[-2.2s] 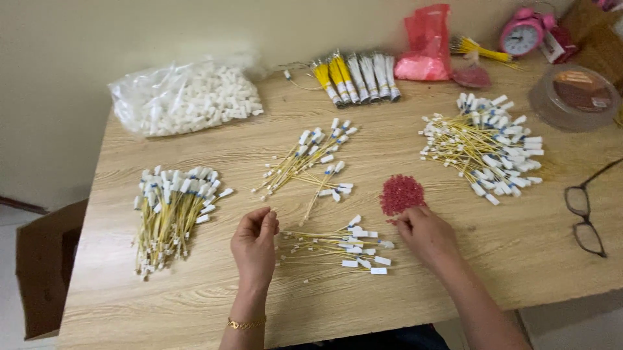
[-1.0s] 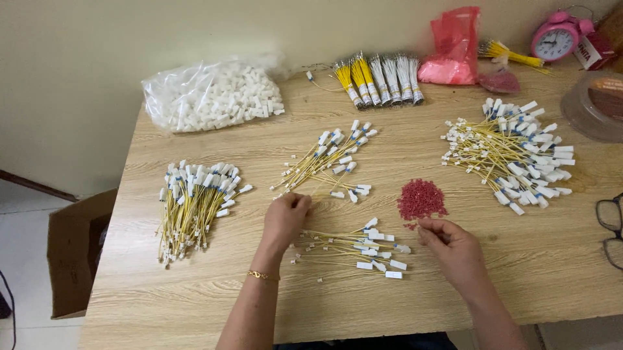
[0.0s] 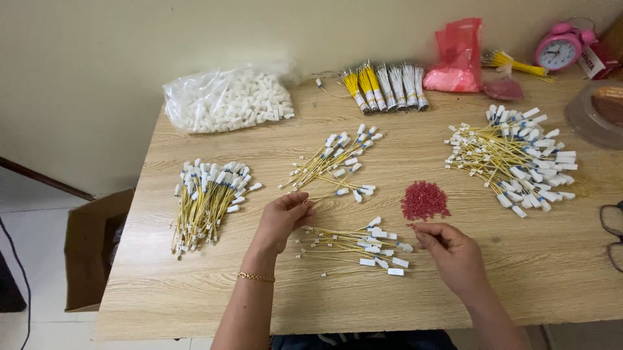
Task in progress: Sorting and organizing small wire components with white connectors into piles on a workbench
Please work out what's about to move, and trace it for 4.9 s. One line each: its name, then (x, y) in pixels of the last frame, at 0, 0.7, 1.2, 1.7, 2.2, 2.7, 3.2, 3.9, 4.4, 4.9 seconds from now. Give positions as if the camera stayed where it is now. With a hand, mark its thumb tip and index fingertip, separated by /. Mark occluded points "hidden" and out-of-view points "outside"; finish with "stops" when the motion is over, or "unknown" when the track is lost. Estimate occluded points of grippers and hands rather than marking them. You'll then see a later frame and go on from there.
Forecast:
yellow wire with white connector: (319, 197) (332, 248) (333, 258) (334, 255) (336, 253) (341, 250) (328, 246) hidden hidden hidden
yellow wire with white connector: hidden (325, 200) (325, 200) (325, 200) (325, 200) (325, 200) (325, 200) (325, 200) (309, 214) (325, 223)
left hand: (307, 205)/(307, 198) (326, 261)/(323, 239) (325, 260)/(327, 253) (330, 257)/(326, 251) (332, 257)/(329, 247) (336, 254)/(331, 241) (310, 238)/(314, 234) (285, 207)/(282, 203) (288, 228)/(285, 224) (302, 235)/(300, 231)
right hand: (420, 237)/(418, 226) (332, 259)/(323, 257) (338, 269)/(332, 264) (338, 263)/(331, 257) (338, 262)/(336, 259) (345, 257)/(340, 255) (333, 255)/(324, 246) (425, 238)/(421, 230) (431, 231)/(422, 220) (399, 228)/(402, 230)

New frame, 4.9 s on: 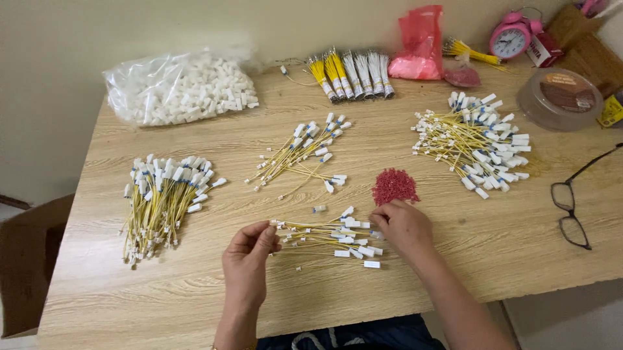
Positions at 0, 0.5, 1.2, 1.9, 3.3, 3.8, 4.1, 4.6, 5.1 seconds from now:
yellow wire with white connector: (296, 216) (308, 225) (307, 233) (314, 238) (308, 237) hidden hidden hidden hidden
yellow wire with white connector: (304, 181) (304, 181) (304, 181) (304, 181) (304, 181) (304, 181) (304, 181) (290, 176) (308, 201)
left hand: (272, 231)/(270, 226) (285, 233)/(283, 230) (292, 237)/(286, 229) (299, 243)/(293, 230) (299, 241)/(298, 226) (282, 203)/(275, 190) (284, 196)/(280, 195) (272, 192)/(273, 188) (291, 219)/(291, 212)
right hand: (372, 216)/(375, 218) (376, 212)/(377, 210) (313, 235)/(307, 229) (302, 243)/(299, 237) (306, 240)/(299, 236) (399, 220)/(401, 214) (393, 214)/(395, 211) (388, 215)/(387, 205) (334, 229)/(330, 221)

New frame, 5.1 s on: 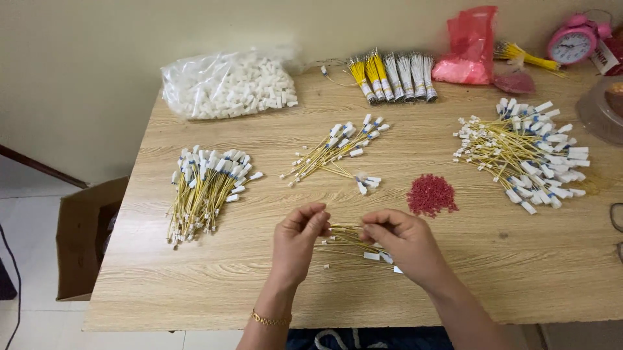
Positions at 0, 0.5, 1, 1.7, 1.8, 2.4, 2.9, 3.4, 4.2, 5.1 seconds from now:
yellow wire with white connector: (342, 198) (342, 226) (346, 234) (343, 235) (343, 235) (335, 225) hidden hidden hidden hidden
yellow wire with white connector: hidden hidden hidden hidden hidden hidden hidden (321, 168) (345, 203) (362, 198)
left hand: (323, 215)/(324, 207) (323, 223)/(326, 217) (331, 233)/(323, 219) (330, 235)/(323, 218) (330, 236)/(323, 218) (323, 219)/(319, 210) (283, 184)/(281, 184) (287, 181)/(293, 178) (326, 220)/(328, 213) (337, 251)/(335, 219)
right hand: (366, 228)/(363, 220) (339, 229)/(336, 223) (336, 230)/(331, 228) (344, 233)/(334, 230) (344, 232)/(337, 230) (336, 224)/(327, 221) (439, 218)/(434, 208) (434, 226)/(427, 219) (407, 227)/(410, 228) (421, 241)/(419, 235)

